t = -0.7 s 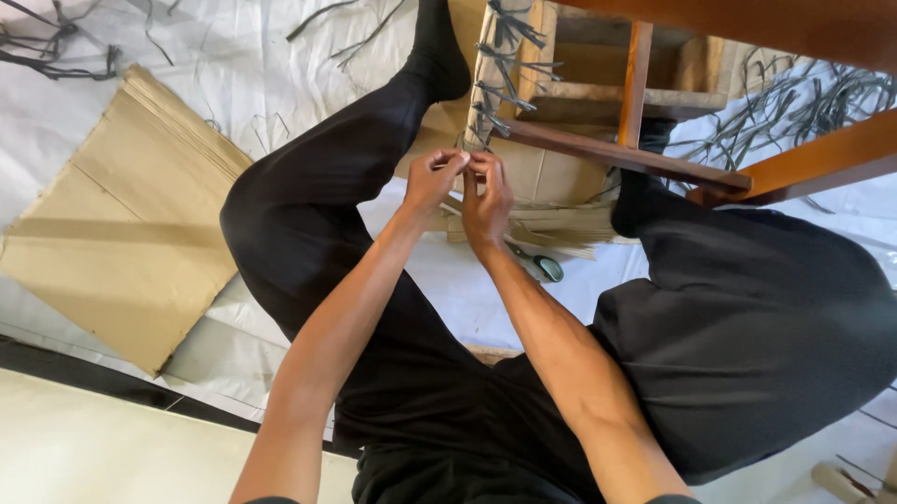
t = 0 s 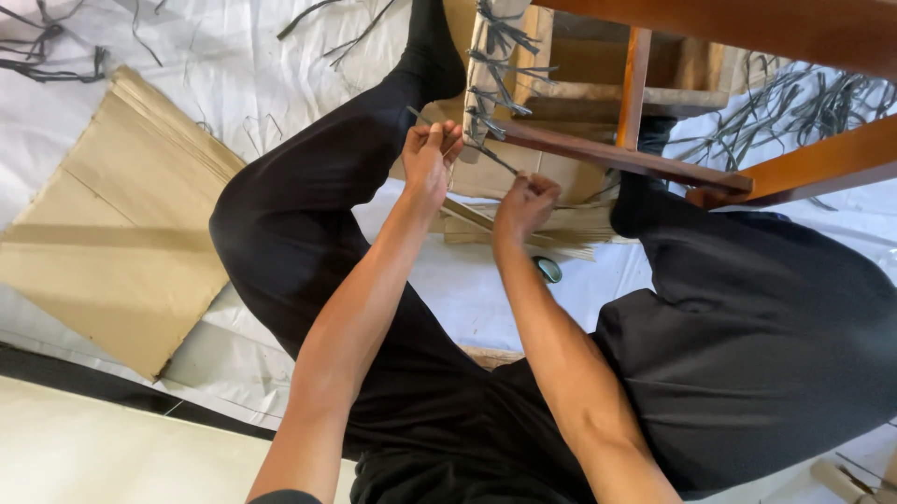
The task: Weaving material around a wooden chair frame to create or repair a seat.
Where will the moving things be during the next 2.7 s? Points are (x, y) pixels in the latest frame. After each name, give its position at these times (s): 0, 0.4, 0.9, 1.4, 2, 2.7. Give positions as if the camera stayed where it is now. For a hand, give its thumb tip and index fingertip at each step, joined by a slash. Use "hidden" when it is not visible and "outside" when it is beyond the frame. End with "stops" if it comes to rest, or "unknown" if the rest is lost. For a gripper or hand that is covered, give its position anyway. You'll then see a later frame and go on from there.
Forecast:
left hand: (436, 123)/(432, 128) (438, 123)/(437, 129) (439, 126)/(437, 131) (435, 124)/(434, 128) (459, 149)/(453, 154) (461, 151)/(462, 163)
right hand: (520, 170)/(527, 175) (478, 164)/(501, 159) (472, 163)/(492, 147) (483, 156)/(485, 162) (482, 161)/(481, 164) (469, 166)/(463, 168)

